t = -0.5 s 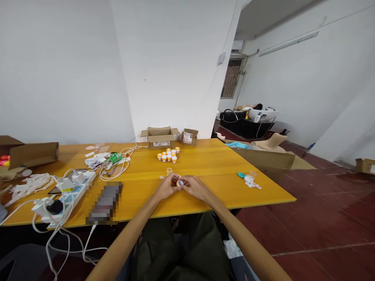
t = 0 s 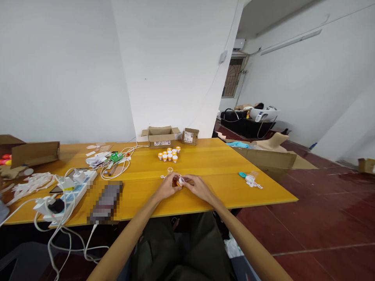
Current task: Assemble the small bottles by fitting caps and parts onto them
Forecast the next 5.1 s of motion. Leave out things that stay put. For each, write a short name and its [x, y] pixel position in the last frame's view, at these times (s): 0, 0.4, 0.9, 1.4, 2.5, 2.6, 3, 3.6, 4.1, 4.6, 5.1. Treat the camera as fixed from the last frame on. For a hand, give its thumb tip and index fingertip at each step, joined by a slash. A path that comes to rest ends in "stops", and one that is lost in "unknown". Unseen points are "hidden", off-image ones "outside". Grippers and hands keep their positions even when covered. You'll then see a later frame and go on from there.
small white plastic part: [162, 176] [162, 176] [162, 176] [162, 176] [162, 176] [162, 176] [162, 176] [166, 178] [169, 179] [170, 176] [174, 172]
left hand: [181, 188]/[181, 179] [180, 188]/[181, 178] [180, 188]/[181, 178] [180, 187]/[181, 178] [180, 186]/[181, 178] [179, 187]/[181, 178] [178, 188]/[180, 178] [166, 179]/[168, 180] [167, 180]/[169, 180] [169, 178]/[169, 177] [174, 173]/[174, 172]
right hand: [181, 183]/[177, 181] [185, 181]/[182, 180] [182, 177]/[182, 182] [180, 181]/[178, 182] [180, 182]/[177, 179] [181, 179]/[179, 176] [178, 177]/[175, 176] [180, 172]/[178, 173] [178, 173]/[179, 173] [176, 170]/[177, 171] [175, 170]/[175, 170]

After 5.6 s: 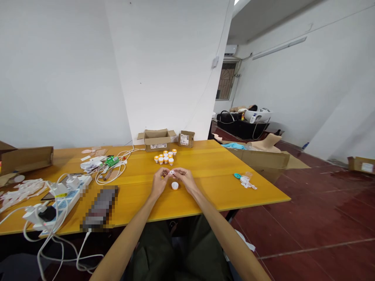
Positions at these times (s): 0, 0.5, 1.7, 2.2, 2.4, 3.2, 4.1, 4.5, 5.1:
left hand: [171, 173]/[171, 173] [171, 174]/[170, 173] [170, 175]/[171, 175] [171, 174]/[172, 175] [172, 174]/[172, 175] [158, 177]/[160, 175] [170, 175]/[168, 178] [169, 173]/[169, 175] [171, 174]/[171, 172]

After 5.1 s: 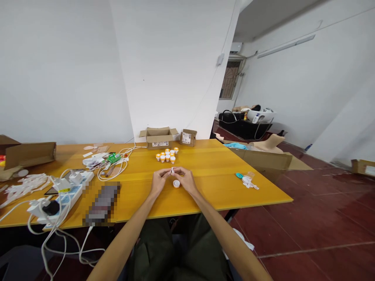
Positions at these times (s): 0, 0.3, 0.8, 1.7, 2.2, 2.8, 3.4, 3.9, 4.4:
small white plastic part: [172, 171] [172, 171] [171, 172] [173, 172] [172, 172] [171, 172] [183, 170] [178, 179] [177, 181]
small white plastic part: [173, 170] [173, 170] [172, 172] [174, 171] [173, 171] [173, 171] [183, 170] [178, 179] [178, 181]
left hand: [172, 172]/[172, 170] [173, 172]/[172, 170] [173, 172]/[172, 171] [175, 173]/[174, 171] [175, 173]/[174, 171] [174, 173]/[171, 172] [180, 187]/[177, 179] [178, 188]/[178, 180] [179, 188]/[178, 183]
right hand: [171, 174]/[171, 173] [172, 173]/[171, 174] [173, 172]/[171, 173] [173, 170]/[174, 170] [173, 171]/[173, 171] [173, 172]/[170, 171] [180, 173]/[179, 170] [177, 181]/[175, 180] [177, 181]/[174, 182]

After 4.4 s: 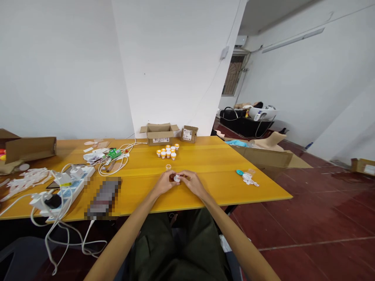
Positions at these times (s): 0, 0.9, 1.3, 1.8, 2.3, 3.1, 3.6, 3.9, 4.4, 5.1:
small clear plastic bottle: [168, 167] [168, 167] [168, 167] [168, 167] [178, 166] [179, 176] stops
right hand: [178, 177]/[174, 178] [177, 177]/[175, 179] [177, 177]/[174, 179] [174, 173]/[170, 167] [174, 171]/[173, 169] [180, 178]/[176, 174] [180, 180]/[179, 179] stops

